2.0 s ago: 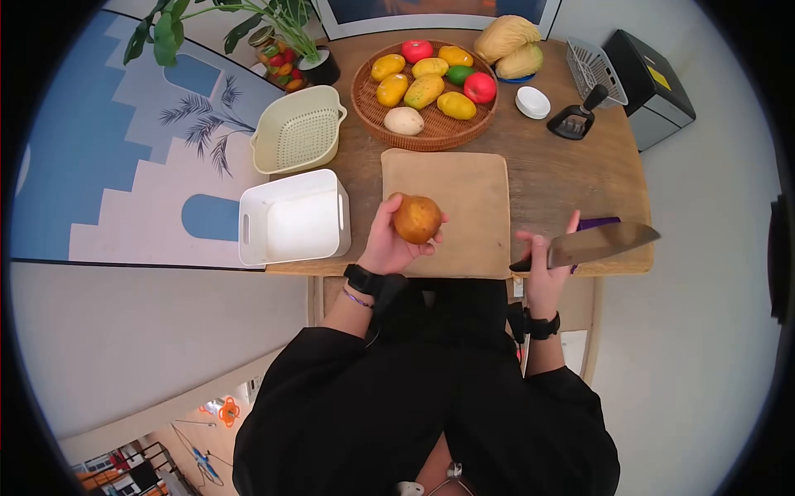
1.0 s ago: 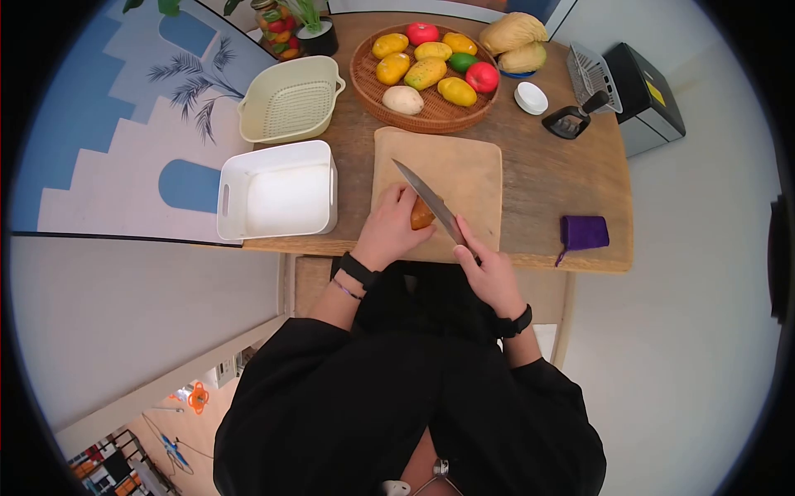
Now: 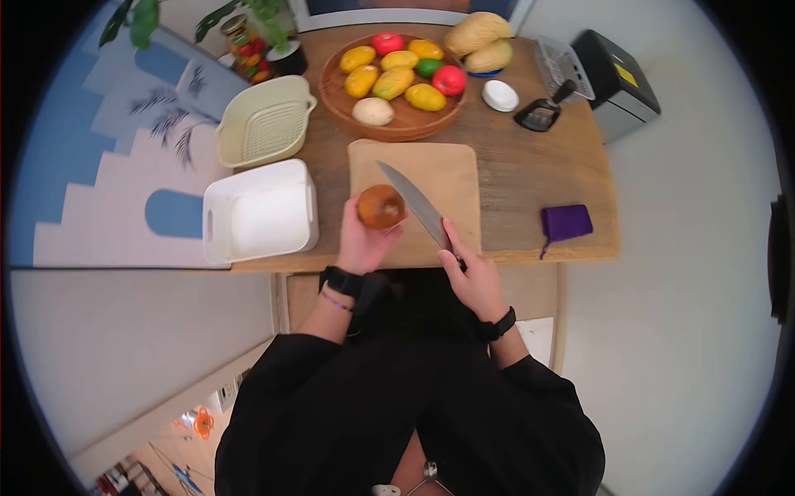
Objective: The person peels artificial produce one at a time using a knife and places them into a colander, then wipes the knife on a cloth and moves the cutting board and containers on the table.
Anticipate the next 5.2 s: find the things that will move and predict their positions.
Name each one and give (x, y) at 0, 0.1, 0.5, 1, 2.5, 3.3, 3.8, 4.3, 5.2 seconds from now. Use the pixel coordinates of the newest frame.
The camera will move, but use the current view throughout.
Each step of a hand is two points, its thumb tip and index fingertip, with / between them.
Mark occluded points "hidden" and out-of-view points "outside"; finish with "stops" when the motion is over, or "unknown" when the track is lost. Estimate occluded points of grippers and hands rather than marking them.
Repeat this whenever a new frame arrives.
brown artificial pear: (380, 207) (381, 208) (411, 216) (389, 205) (367, 205) (374, 212) (415, 222) stops
kitchen knife with black handle: (426, 215) (454, 209) (401, 240) (407, 240) (440, 248) (440, 244) (396, 247) stops
left hand: (356, 193)/(386, 190) (360, 196)/(389, 194) (386, 205)/(417, 209) (361, 195)/(392, 194) (343, 185)/(366, 186) (356, 192)/(386, 202) (396, 205)/(423, 209) (391, 202)/(421, 197) (390, 203)/(427, 214)
right hand: (440, 255)/(449, 218) (463, 249)/(473, 214) (418, 276)/(423, 237) (430, 280)/(434, 240) (464, 274)/(460, 244) (464, 270)/(463, 241) (426, 275)/(420, 239) stops

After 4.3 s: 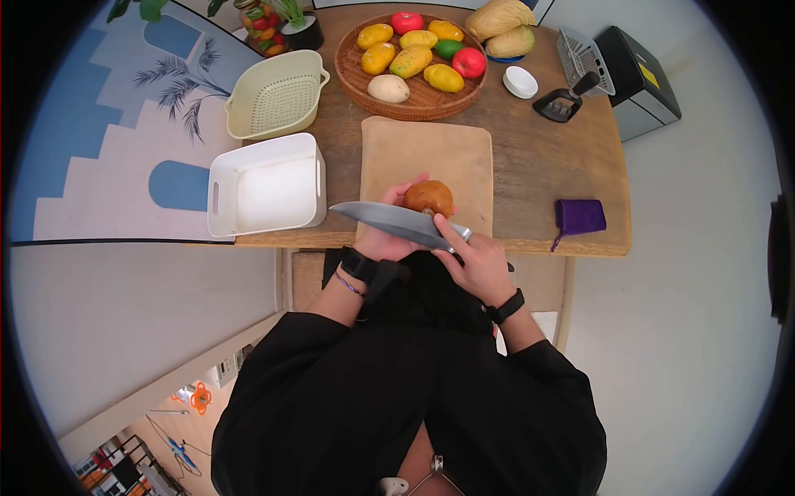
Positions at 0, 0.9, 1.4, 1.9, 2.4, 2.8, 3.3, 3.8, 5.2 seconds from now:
left hand: (404, 180)/(435, 177) (402, 181)/(440, 195) (401, 185)/(434, 202) (403, 185)/(430, 201) (396, 178)/(426, 186) (405, 182)/(437, 205) (406, 184)/(436, 204) (409, 188)/(432, 195) (401, 193)/(412, 187)

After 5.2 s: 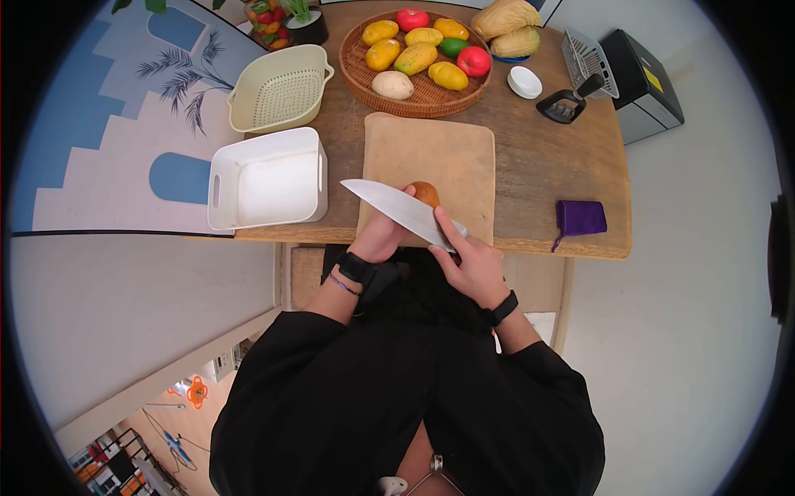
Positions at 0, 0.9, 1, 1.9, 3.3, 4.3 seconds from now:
brown artificial pear: (424, 196) (416, 205) (416, 206) (423, 197) (420, 221) (404, 204)
kitchen knife with black handle: (410, 215) (413, 207) (414, 205) (411, 208) (423, 198) (420, 197)
left hand: (402, 189)/(413, 183) (395, 191)/(419, 188) (396, 190)/(419, 186) (402, 189)/(420, 187) (410, 205)/(414, 185) (402, 200)/(398, 178)

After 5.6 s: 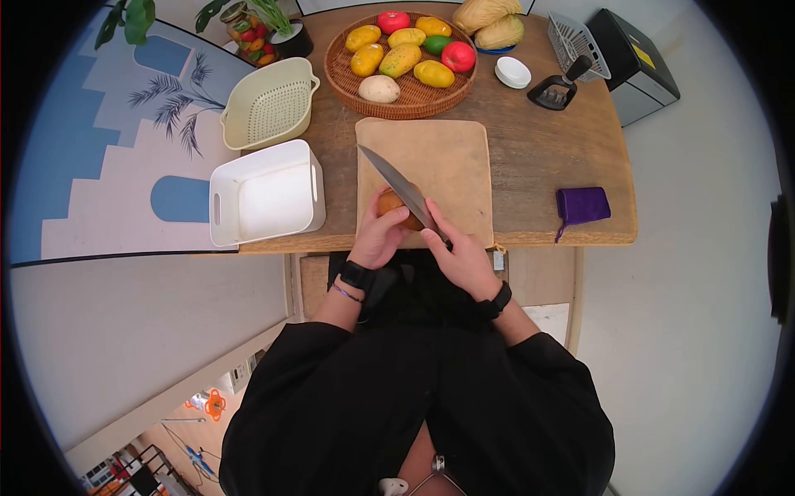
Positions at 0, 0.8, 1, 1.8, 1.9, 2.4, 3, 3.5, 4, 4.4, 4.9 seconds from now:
left hand: (404, 210)/(402, 185) (394, 208)/(392, 186) (394, 205)/(400, 186) (417, 223)/(414, 197) (423, 228)/(419, 193) (420, 235)/(417, 202) (423, 226)/(409, 186) (414, 216)/(408, 189) (426, 238)/(415, 191) (423, 234)/(406, 186) (417, 227)/(403, 185)
right hand: (425, 234)/(431, 199) (426, 235)/(429, 200) (427, 233)/(431, 199) (433, 221)/(431, 196) (435, 220)/(433, 196) (426, 241)/(425, 204) (428, 230)/(430, 195) stops

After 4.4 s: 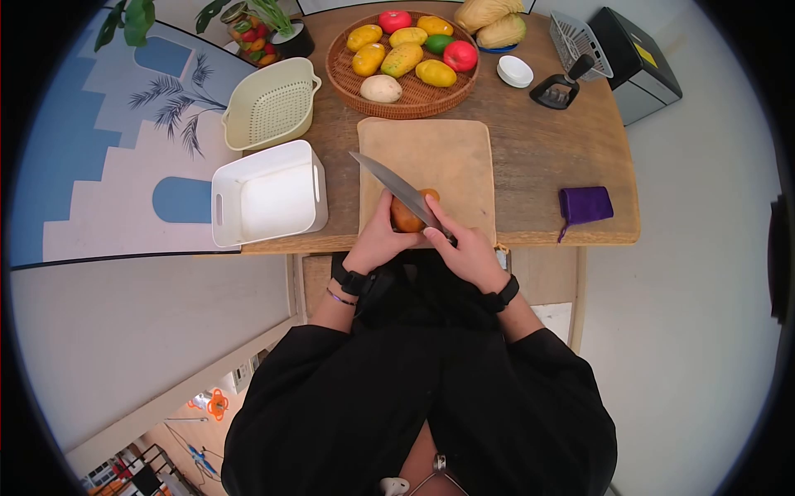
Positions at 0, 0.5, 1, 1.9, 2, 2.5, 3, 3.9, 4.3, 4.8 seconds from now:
brown artificial pear: (412, 212) (409, 205) (405, 201) (399, 194) (399, 199) (399, 199) (400, 203) (397, 198) stops
kitchen knife with black handle: (410, 197) (409, 197) (409, 193) (394, 210) (402, 199) (403, 202) (428, 179) (441, 167) (409, 191) (407, 197)
left hand: (425, 234)/(408, 186) (419, 228)/(405, 185) (418, 227)/(401, 183) (416, 222)/(391, 182) (417, 223)/(390, 185) (418, 225)/(393, 184) (407, 227)/(398, 187) (394, 213)/(397, 186) (369, 196)/(402, 186) (370, 188)/(399, 181)
right hand: (429, 233)/(431, 197) (425, 234)/(428, 196) (424, 230)/(430, 191) (419, 245)/(419, 207) (420, 237)/(425, 198) (425, 237)/(427, 199) (443, 216)/(451, 181) (453, 209)/(462, 173) (429, 235)/(433, 195) (434, 235)/(435, 196)

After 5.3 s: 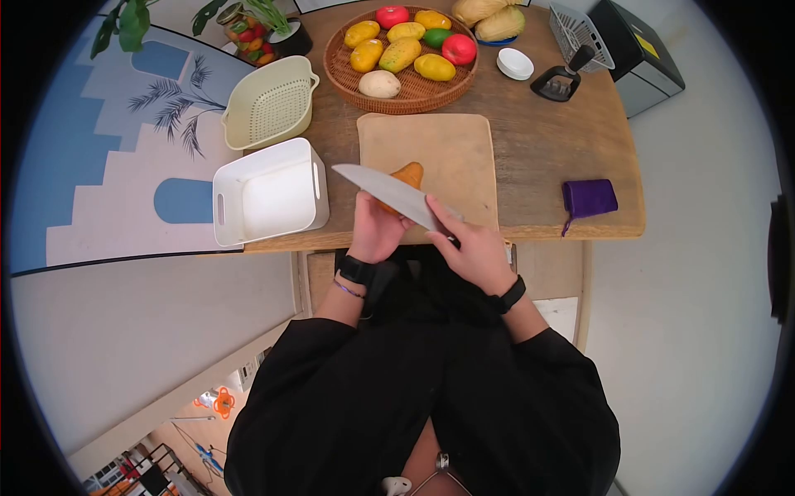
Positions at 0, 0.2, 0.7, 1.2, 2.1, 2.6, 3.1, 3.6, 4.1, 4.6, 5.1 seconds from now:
kitchen knife with black handle: (401, 200) (442, 170) (405, 192) (449, 156) (426, 180) (408, 189) (408, 192) (410, 188) (423, 180) (423, 180) (445, 160)
right hand: (434, 233)/(433, 194) (452, 213)/(460, 176) (428, 231)/(432, 191) (463, 203)/(475, 165) (443, 219)/(451, 183) (433, 228)/(436, 188) (436, 229)/(438, 189) (435, 227)/(439, 188) (448, 220)/(453, 180) (448, 219)/(457, 180) (456, 204)/(464, 167)

